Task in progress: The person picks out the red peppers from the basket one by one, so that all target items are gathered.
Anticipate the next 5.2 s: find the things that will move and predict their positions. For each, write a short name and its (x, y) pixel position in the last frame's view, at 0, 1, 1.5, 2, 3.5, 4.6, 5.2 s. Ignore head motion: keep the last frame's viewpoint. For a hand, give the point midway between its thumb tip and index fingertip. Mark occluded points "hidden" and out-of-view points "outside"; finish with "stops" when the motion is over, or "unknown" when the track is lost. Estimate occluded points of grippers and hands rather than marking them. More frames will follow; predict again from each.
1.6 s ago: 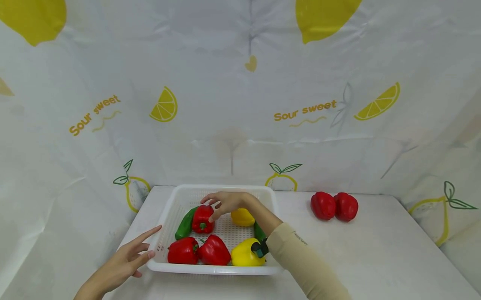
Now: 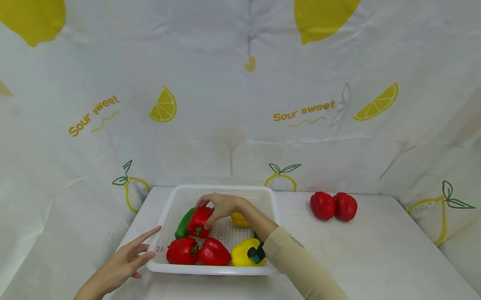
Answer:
red bell pepper: (201, 222) (223, 187) (237, 185) (254, 179) (284, 182) (287, 191) (294, 186)
right hand: (205, 220) (229, 186) (245, 185) (262, 179) (289, 178) (292, 181) (296, 182)

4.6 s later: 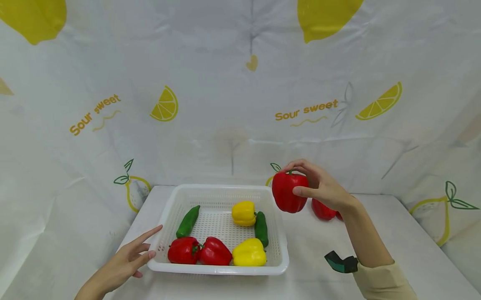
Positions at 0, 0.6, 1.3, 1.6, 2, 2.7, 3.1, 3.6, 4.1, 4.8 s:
red bell pepper: (289, 191) (296, 186) (316, 179) (326, 182) (338, 181) (368, 191) (375, 202) (370, 210) stops
right hand: (295, 181) (298, 182) (317, 179) (328, 181) (343, 181) (372, 191) (380, 200) (376, 207) (373, 205) (375, 191)

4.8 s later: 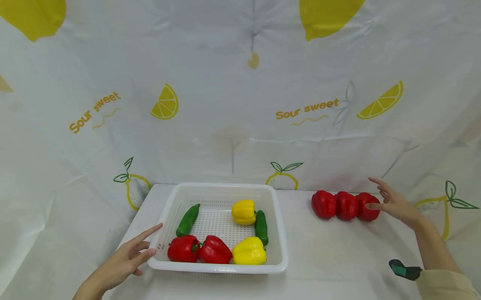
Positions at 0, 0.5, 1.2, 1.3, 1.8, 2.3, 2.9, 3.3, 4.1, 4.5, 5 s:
right hand: (375, 191) (355, 181) (321, 177) (315, 177) (286, 180) (252, 191) (222, 208) (215, 229) (218, 251) (219, 253) (220, 246)

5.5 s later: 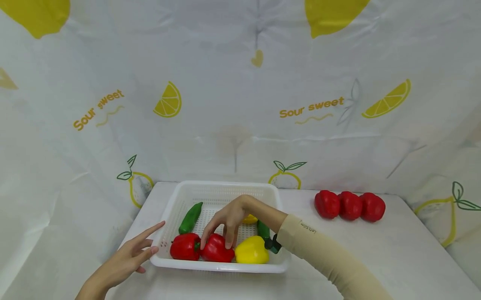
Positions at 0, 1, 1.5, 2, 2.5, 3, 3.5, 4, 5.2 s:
red bell pepper: (217, 249) (219, 222) (242, 208) (275, 213) (296, 217) (310, 211) (323, 217) (335, 230) (336, 231)
right hand: (220, 249) (222, 221) (247, 205) (278, 206) (302, 208) (315, 213) (328, 220) (340, 231) (340, 232)

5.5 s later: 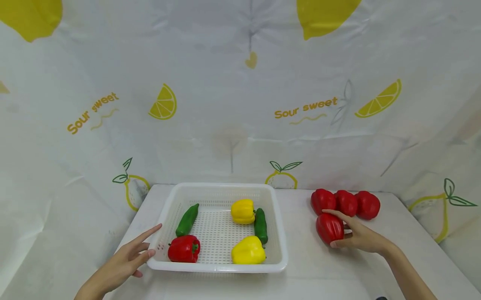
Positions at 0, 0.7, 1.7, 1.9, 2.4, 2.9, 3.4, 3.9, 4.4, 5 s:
right hand: (334, 230) (338, 230) (337, 215) (327, 212) (295, 209) (263, 205) (239, 207) (217, 215) (193, 234) (188, 245)

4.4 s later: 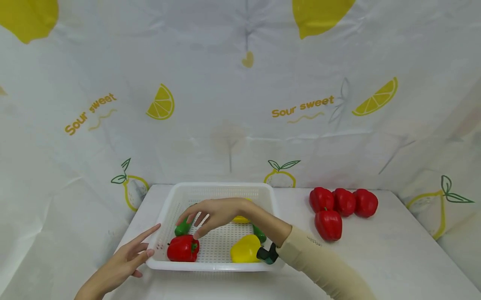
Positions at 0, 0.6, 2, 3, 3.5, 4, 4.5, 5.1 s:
red bell pepper: (183, 248) (182, 249) (199, 250) (203, 226) (214, 215) (229, 203) (246, 196) (259, 196)
right hand: (192, 233) (187, 244) (199, 253) (206, 225) (219, 211) (234, 201) (255, 192) (263, 196)

